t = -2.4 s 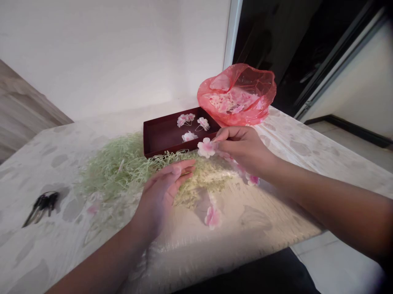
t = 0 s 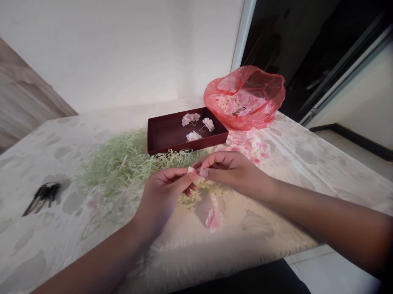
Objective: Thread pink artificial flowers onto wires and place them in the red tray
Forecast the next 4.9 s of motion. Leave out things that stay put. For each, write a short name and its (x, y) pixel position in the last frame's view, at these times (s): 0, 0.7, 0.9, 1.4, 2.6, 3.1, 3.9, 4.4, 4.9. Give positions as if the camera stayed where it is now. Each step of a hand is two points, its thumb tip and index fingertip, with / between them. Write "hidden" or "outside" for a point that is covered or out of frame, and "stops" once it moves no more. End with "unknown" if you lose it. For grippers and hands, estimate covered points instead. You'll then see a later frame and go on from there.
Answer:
pink artificial flower: (196, 174) (197, 173) (200, 170) (198, 176) (209, 166) (207, 167) (211, 167) (211, 167) (206, 173)
wire sprig with pink blossoms: (213, 216) (213, 216) (213, 216) (213, 216) (217, 220) (229, 229) (227, 236) (202, 182) (201, 199)
left hand: (199, 172)/(199, 176) (196, 175)/(197, 177) (193, 176)/(196, 175) (196, 176)/(198, 183) (211, 210)/(214, 209) (223, 224)/(218, 224) (225, 229)/(219, 230) (194, 180)/(198, 182) (195, 173)/(196, 180)
right hand: (200, 175)/(202, 175) (198, 179)/(202, 176) (201, 172)/(202, 171) (200, 172)/(198, 170) (204, 164)/(208, 167) (203, 164)/(207, 171) (204, 165)/(214, 171) (206, 167)/(212, 171) (201, 174)/(206, 178)

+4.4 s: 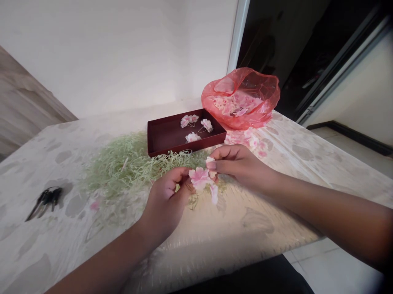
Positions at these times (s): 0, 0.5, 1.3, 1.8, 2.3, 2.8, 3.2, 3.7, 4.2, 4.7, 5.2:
pink artificial flower: (211, 166) (206, 172) (206, 175) (203, 180) (206, 179) (206, 193) (223, 132) (212, 133) stops
wire sprig with pink blossoms: (202, 181) (201, 197) (207, 196) (203, 202) (204, 200) (203, 209) (209, 137) (203, 135) stops
pink artificial flower: hidden hidden hidden hidden hidden hidden hidden hidden (218, 150) (220, 132) (203, 171)
left hand: (194, 180)/(198, 181) (195, 173)/(196, 179) (201, 181)/(203, 184) (196, 183)/(201, 192) (199, 183)/(202, 190) (198, 191)/(200, 202) (188, 175)/(189, 164) (199, 189)/(204, 188) (201, 191)/(207, 191) (199, 188)/(204, 189) (201, 183)/(195, 162)
right hand: (205, 167)/(211, 170) (201, 173)/(205, 177) (200, 178)/(210, 180) (199, 184)/(204, 185) (201, 185)/(207, 184) (204, 199)/(207, 196) (221, 134)/(226, 142) (222, 134)/(220, 136) (219, 151)/(224, 151) (220, 132)/(225, 136) (203, 178)/(205, 170)

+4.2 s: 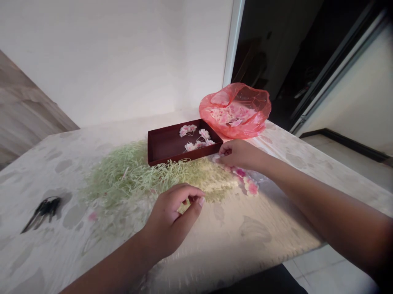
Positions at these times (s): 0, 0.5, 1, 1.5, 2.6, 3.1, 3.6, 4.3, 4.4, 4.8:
pink artificial flower: (216, 158) (217, 142) (201, 180) (200, 183) (194, 185) (182, 173) (184, 174) (184, 174) (185, 177) (188, 178)
left hand: (200, 200)/(205, 200) (198, 197)/(203, 197) (199, 192)/(194, 171) (198, 186)/(196, 189) (197, 185)/(195, 189) (182, 174)/(184, 173) (185, 173)/(186, 177) (186, 173)/(187, 178) (187, 175)/(188, 179) (190, 178)/(189, 176)
right hand: (216, 160)/(222, 160) (217, 142)/(222, 146) (201, 187)/(203, 179) (200, 190)/(197, 174) (201, 185)/(197, 170) (199, 199)/(198, 197) (200, 183)/(203, 185) (210, 207)/(204, 206) (209, 211)/(205, 212) (206, 192)/(204, 193)

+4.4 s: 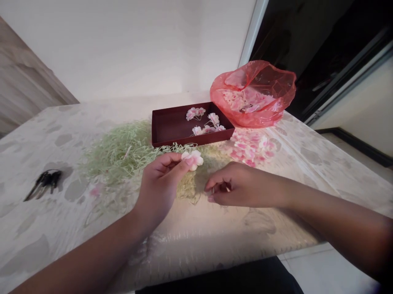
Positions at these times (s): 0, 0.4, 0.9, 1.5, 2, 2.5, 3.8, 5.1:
pink artificial flower: (192, 160) (195, 162) (197, 163) (201, 166) (197, 163) (196, 163) (202, 167) (205, 167)
left hand: (195, 158)/(196, 163) (198, 162)/(197, 160) (199, 167)/(198, 161) (201, 172)/(202, 163) (200, 164)/(199, 162) (199, 161)/(198, 165) (204, 168)/(203, 174) (205, 172)/(207, 172)
right hand: (214, 198)/(209, 198) (213, 178)/(210, 179) (212, 189)/(216, 193) (208, 181)/(206, 183) (218, 171)/(216, 171) (209, 162)/(209, 160) (208, 172)/(211, 170) (211, 173)/(218, 177)

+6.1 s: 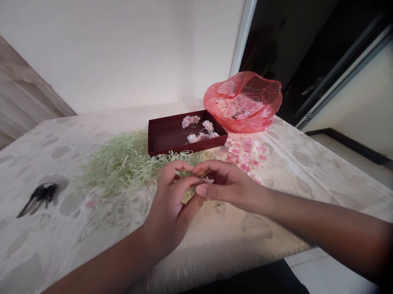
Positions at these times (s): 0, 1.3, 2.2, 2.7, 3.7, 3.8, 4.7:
pink artificial flower: (207, 180) (209, 172) (209, 176) (211, 177) (207, 178) (208, 177) (207, 180)
left hand: (201, 187)/(204, 185) (209, 197)/(212, 201) (201, 179)/(201, 185) (202, 182)/(202, 187) stops
right hand: (198, 192)/(194, 177) (204, 171)/(209, 176) (203, 181)/(211, 180) (204, 180)/(212, 180) (202, 182)/(206, 184) (203, 179)/(207, 183) (201, 185)/(208, 184)

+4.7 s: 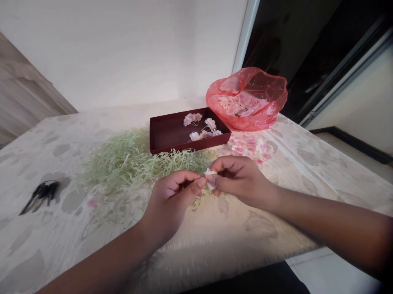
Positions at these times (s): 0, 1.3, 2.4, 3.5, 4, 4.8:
pink artificial flower: (211, 179) (217, 167) (222, 205) stops
pink artificial flower: hidden hidden (233, 140) (197, 175) (189, 165) (204, 170)
pink artificial flower: hidden hidden hidden (222, 140) (207, 168) (208, 173)
left hand: (204, 180)/(204, 189) (202, 184)/(203, 173) (210, 198)/(215, 191) (196, 169)/(197, 185) (190, 167)/(189, 169) (196, 183)/(207, 173)
right hand: (204, 184)/(211, 183) (209, 164)/(221, 174) (236, 137)/(244, 143) (222, 141)/(223, 138) (207, 166)/(219, 176) (205, 173)/(211, 181)

